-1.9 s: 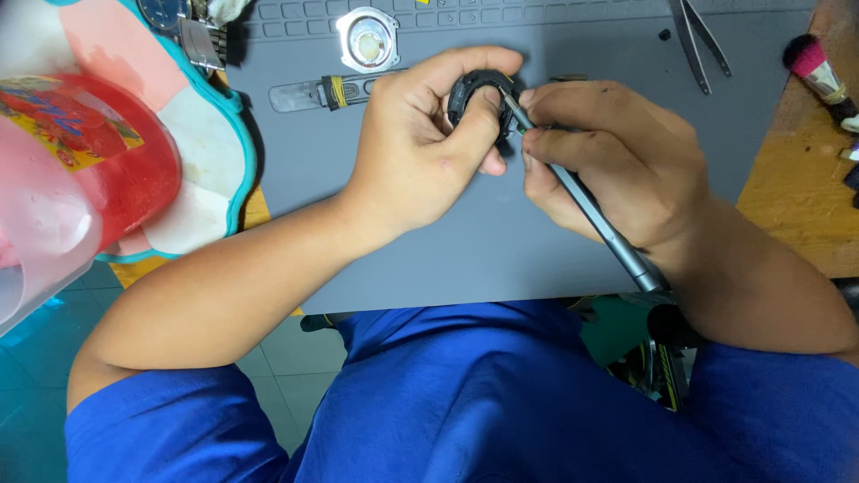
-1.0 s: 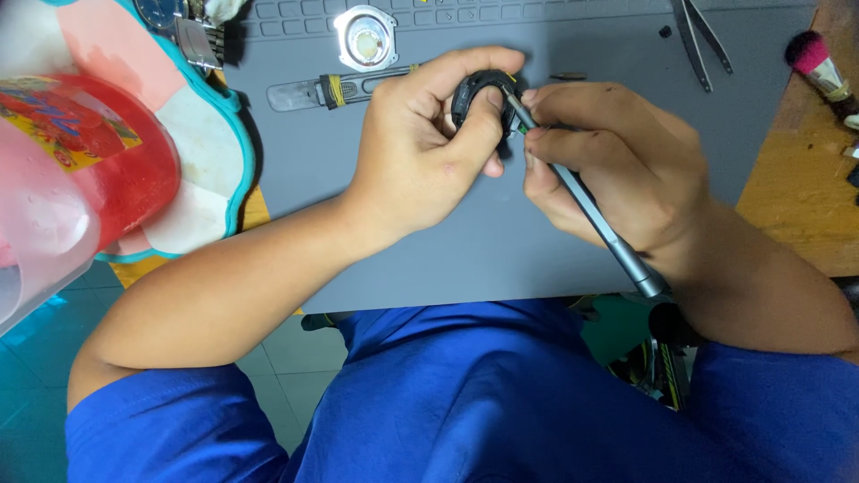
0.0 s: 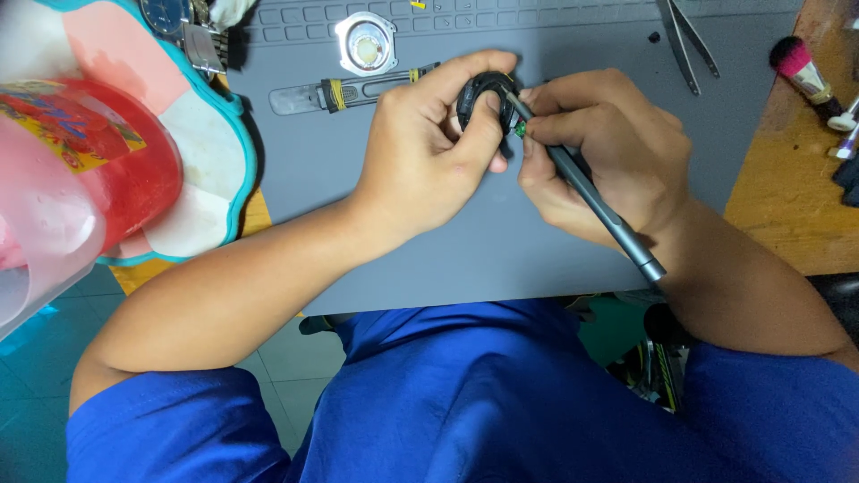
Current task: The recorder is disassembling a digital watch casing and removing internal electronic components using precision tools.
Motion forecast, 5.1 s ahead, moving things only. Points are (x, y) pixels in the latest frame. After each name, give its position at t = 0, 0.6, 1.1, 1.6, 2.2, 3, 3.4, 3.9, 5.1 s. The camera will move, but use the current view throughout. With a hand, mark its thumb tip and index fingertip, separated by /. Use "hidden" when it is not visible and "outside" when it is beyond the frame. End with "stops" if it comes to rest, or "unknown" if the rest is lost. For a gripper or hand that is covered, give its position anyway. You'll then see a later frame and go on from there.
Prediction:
black watch case: (489, 105) (491, 106) (490, 104) (482, 109) (467, 104) hidden hidden (535, 269) (508, 102)
gray precision screwdriver: (588, 192) (571, 201) (574, 199) (641, 168) (628, 107) (567, 107) (637, 99) (769, 83) (640, 194)
small yellow watch button: hidden hidden hidden (509, 86) (507, 88) (503, 91) (468, 63) (425, 30) (425, 30)
left hand: (495, 97)/(516, 64) (495, 101)/(523, 76) (493, 98)/(521, 74) (489, 95)/(521, 80) (478, 89)/(499, 35) (510, 294)/(528, 275) (503, 283)/(516, 270) (513, 269)/(534, 259) (505, 117)/(520, 37)
right hand: (527, 134)/(530, 136) (534, 140)/(535, 141) (531, 136)/(537, 141) (577, 142)/(583, 97) (579, 62)/(583, 68) (528, 67)/(547, 101) unknown

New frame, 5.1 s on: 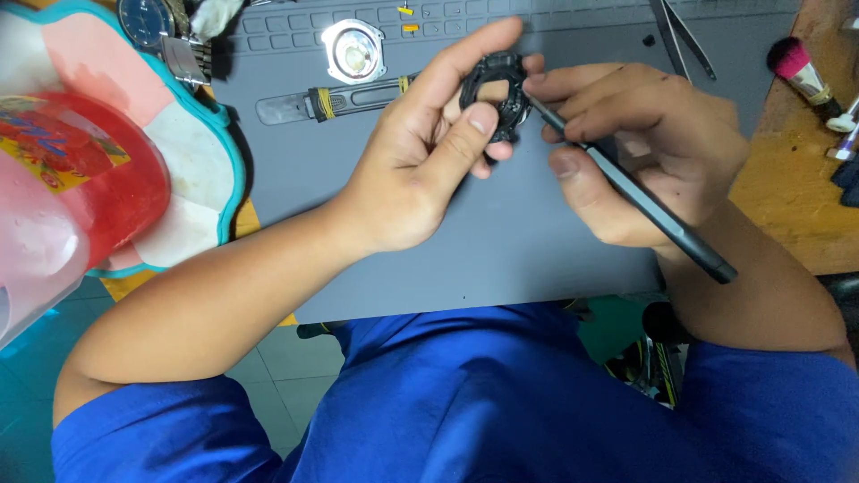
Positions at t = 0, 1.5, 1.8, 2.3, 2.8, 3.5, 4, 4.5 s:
black watch case: (494, 97) (478, 113) (479, 111) (480, 112) (479, 111) (481, 105) (480, 106) (485, 112)
gray precision screwdriver: (631, 190) (585, 195) (584, 195) (586, 193) (587, 192) (588, 186) (588, 187) (593, 191)
left hand: (491, 112)/(506, 29) (488, 100)/(509, 69) (485, 99)/(505, 64) (484, 102)/(507, 67) (483, 98)/(507, 68) (484, 94)/(506, 58) (485, 95)/(506, 59) (487, 104)/(513, 69)
right hand: (552, 144)/(578, 132) (512, 143)/(534, 146) (515, 136)/(535, 146) (518, 140)/(541, 146) (519, 134)/(538, 144) (514, 117)/(537, 135) (513, 116)/(535, 131) (517, 123)/(540, 136)

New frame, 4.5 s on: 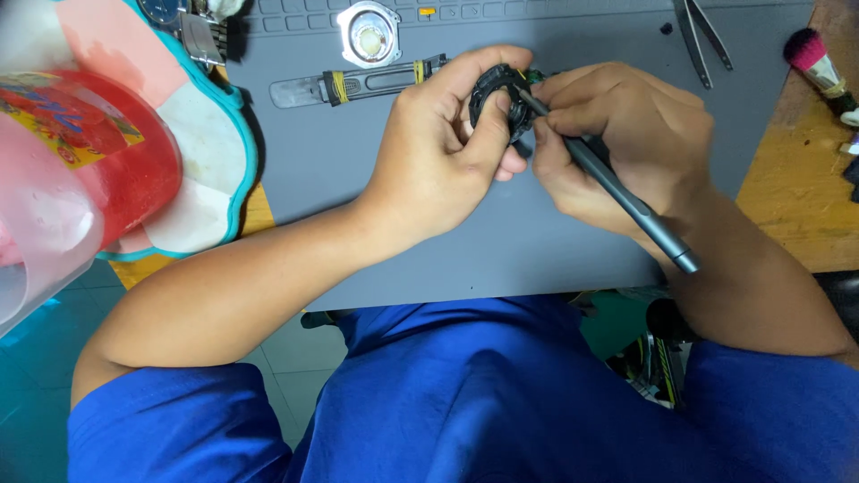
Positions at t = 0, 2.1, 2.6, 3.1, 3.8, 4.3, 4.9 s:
black watch case: (502, 103) (542, 213) (568, 232) (574, 245) hidden hidden (503, 100)
gray precision screwdriver: (609, 182) hidden hidden (454, 78) (412, 103) (371, 110) (797, 44)
silver watch back cover: (369, 34) (369, 34) (369, 34) (369, 34) (354, 70) (321, 71) (332, 56)
black and yellow watch strap bundle: (357, 83) (357, 83) (357, 83) (357, 83) (357, 83) (299, 96) (328, 83)
left hand: (505, 95)/(532, 61) (535, 213)/(574, 200) (544, 236)/(581, 222) (543, 247)/(563, 232) (548, 290)/(540, 290) (549, 290)/(538, 288) (512, 91)/(504, 67)

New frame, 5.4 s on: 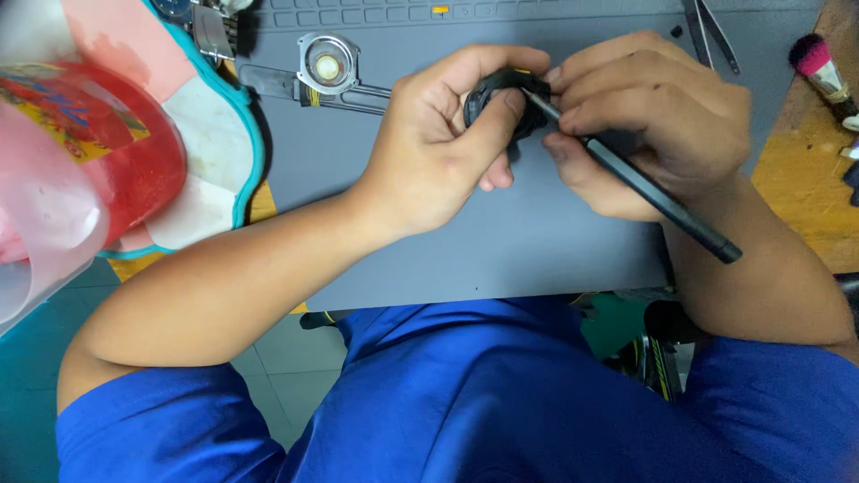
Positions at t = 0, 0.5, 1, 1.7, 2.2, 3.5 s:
black watch case: (507, 105) (492, 81) (491, 92) (489, 89) (485, 83) (482, 85)
gray precision screwdriver: (634, 177) (628, 162) (628, 148) (614, 158) (592, 162) (582, 171)
small yellow watch button: (522, 71) hidden hidden hidden (506, 53) hidden
left hand: (516, 92)/(542, 66) (506, 74)/(530, 55) (507, 81)/(532, 64) (502, 74)/(525, 69) (496, 67)/(521, 53) (491, 69)/(518, 58)
right hand: (543, 123)/(570, 122) (544, 125)/(554, 109) (542, 115)/(554, 97) (533, 106)/(548, 103) (528, 102)/(544, 102) (525, 102)/(528, 107)

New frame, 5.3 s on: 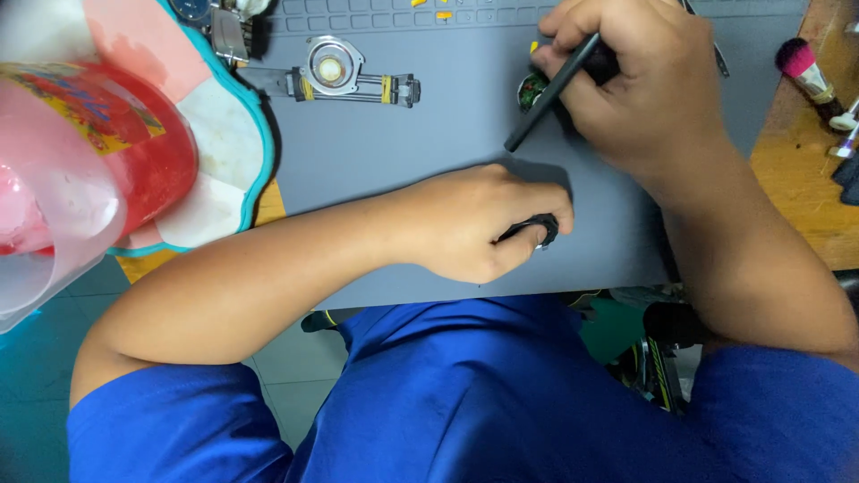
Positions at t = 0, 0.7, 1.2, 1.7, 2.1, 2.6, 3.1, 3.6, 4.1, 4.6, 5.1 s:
black watch case: (534, 229) (538, 241) (532, 236) (496, 82) (506, 81) (505, 101) (519, 96) (529, 115) (531, 111) (522, 92) (522, 76)
gray precision screwdriver: (570, 70) (523, 60) (489, 53) (745, 123) (622, 154) (628, 131) (646, 83) (643, 64) (634, 51) (635, 44) (651, 56)
small yellow watch button: (534, 47) (474, 35) (432, 27) stops
left hand: (538, 230)/(562, 234) (525, 242)/(545, 247) (521, 239)/(544, 242) (466, 67)/(532, 24) (471, 62)/(532, 18) (479, 57)/(546, 31) (485, 77)/(544, 25) (507, 92)/(554, 29) (509, 94)/(563, 39) (497, 80)/(543, 23) (488, 68)/(532, 13)

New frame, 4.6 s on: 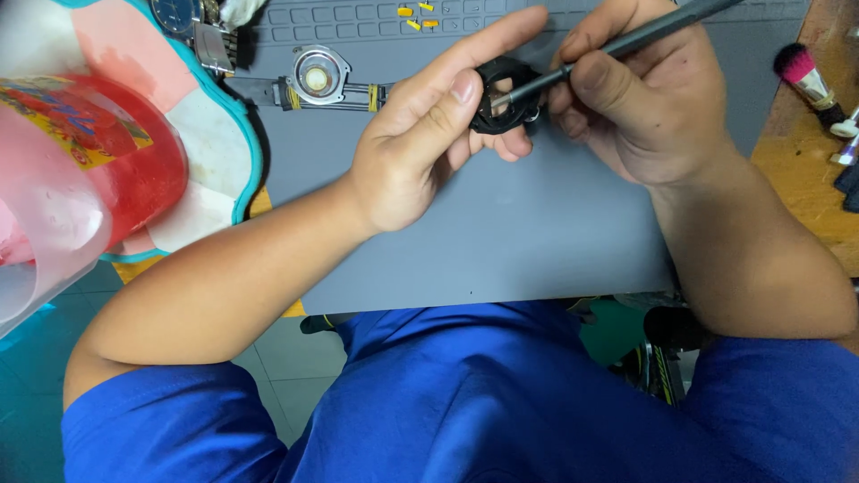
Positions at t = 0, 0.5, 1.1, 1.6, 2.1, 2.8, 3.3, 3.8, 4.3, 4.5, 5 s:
black watch case: (503, 95) (503, 78) (503, 85) (451, 37) (470, 64) (517, 111) (523, 112) (525, 94) (504, 97) (502, 90) (508, 75)
gray precision screwdriver: (624, 44) (641, 57) (624, 62) (613, 111) (742, 105) (575, 114) (585, 112) (619, 107) (642, 177) (642, 192) (658, 186)
left hand: (472, 84)/(527, 21) (463, 71)/(515, 10) (477, 79)/(517, 21) (426, 48)/(455, 18) (464, 64)/(477, 13) (509, 115)/(515, 94) (510, 109)/(516, 92) (529, 142)/(514, 37) (506, 154)/(510, 51) (500, 144)/(510, 40) (518, 131)/(516, 16)
right hand: (583, 67)/(574, 56) (587, 71)/(584, 50) (577, 88)/(568, 65) (538, 124)/(529, 113) (676, 62)/(658, 39) (542, 102)/(543, 84) (553, 92)/(553, 79) (557, 114)/(589, 76) (682, 219)/(629, 129) (699, 229)/(603, 154) (716, 216)/(621, 158)

